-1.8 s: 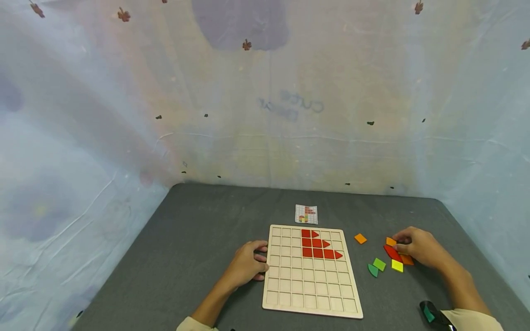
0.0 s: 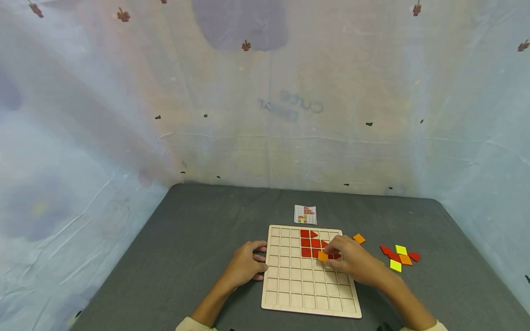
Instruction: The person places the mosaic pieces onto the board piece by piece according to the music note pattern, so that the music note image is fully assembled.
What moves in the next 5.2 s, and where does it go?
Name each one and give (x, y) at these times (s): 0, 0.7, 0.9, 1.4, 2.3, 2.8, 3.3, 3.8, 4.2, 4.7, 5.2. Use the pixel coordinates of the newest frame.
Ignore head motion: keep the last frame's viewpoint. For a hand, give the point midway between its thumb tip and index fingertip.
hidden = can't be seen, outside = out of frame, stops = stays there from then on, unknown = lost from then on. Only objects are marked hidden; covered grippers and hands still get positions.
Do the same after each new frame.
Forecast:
orange square tile: (323, 257) (311, 261) (309, 262) stops
right hand: (321, 261) (309, 264) (308, 266) (310, 266) (308, 265) (322, 261) (343, 258) (362, 265) (372, 269) (379, 272) (371, 267)

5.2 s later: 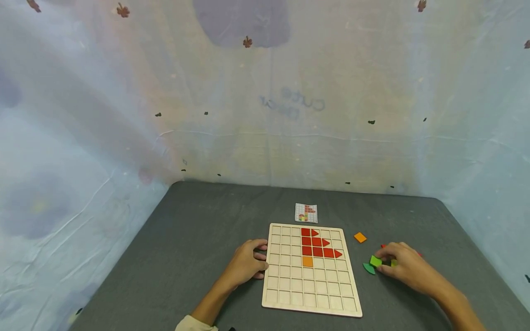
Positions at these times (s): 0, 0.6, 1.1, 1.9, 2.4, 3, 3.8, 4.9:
light green square tile: (376, 262) (349, 259) (326, 262) (310, 270) stops
right hand: (372, 266) (345, 263) (323, 267) (307, 273) (307, 275) (308, 276) (322, 267) (355, 240)

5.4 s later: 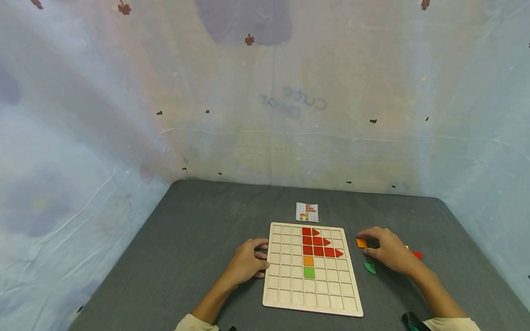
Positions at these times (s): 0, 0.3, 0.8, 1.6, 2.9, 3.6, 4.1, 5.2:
orange square tile: (362, 243) (362, 244) (361, 247) (337, 256) (311, 283) stops
right hand: (357, 245) (359, 247) (357, 251) (334, 260) (306, 287) (305, 290) (318, 276) (369, 247)

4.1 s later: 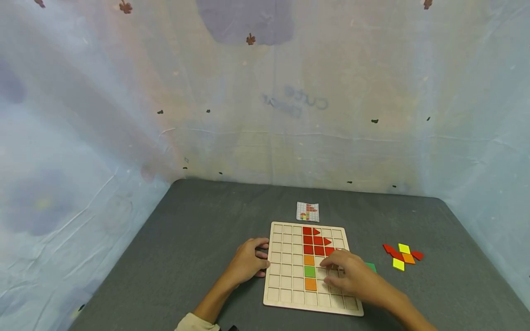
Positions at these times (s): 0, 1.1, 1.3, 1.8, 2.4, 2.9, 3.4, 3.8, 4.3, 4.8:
red quarter-circle tile: (388, 248) (388, 248) (388, 248) (388, 248) (381, 255) (379, 258) (378, 260) (378, 260) (369, 258) (350, 263)
right hand: (319, 276) (369, 247) (376, 247) (382, 250) (378, 254) (377, 259) (375, 262) (374, 262) (364, 262) (345, 266)

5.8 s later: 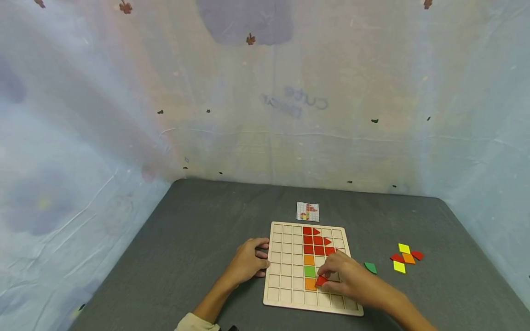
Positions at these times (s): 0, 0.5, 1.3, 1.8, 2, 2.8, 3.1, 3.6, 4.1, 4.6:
red quarter-circle tile: (320, 281) (311, 292) (311, 297) stops
right hand: (315, 285) (306, 295) (308, 301) (308, 298) (307, 298) (321, 281) (332, 275) (351, 268) (364, 264) (380, 263)

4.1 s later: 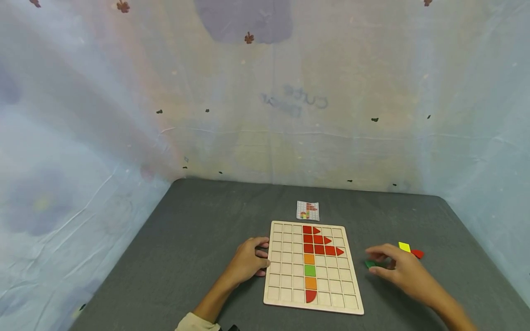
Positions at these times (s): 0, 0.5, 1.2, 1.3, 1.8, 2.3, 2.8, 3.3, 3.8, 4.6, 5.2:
yellow square tile: (399, 265) (399, 265) (400, 266) (400, 266) (399, 266) (389, 264) (365, 265) (340, 271) (320, 279) (301, 293) (300, 296)
right hand: (364, 263) (380, 262) (397, 268) (397, 269) (399, 272) (389, 271) (365, 272) (339, 278) (320, 285) (300, 299) (298, 300)

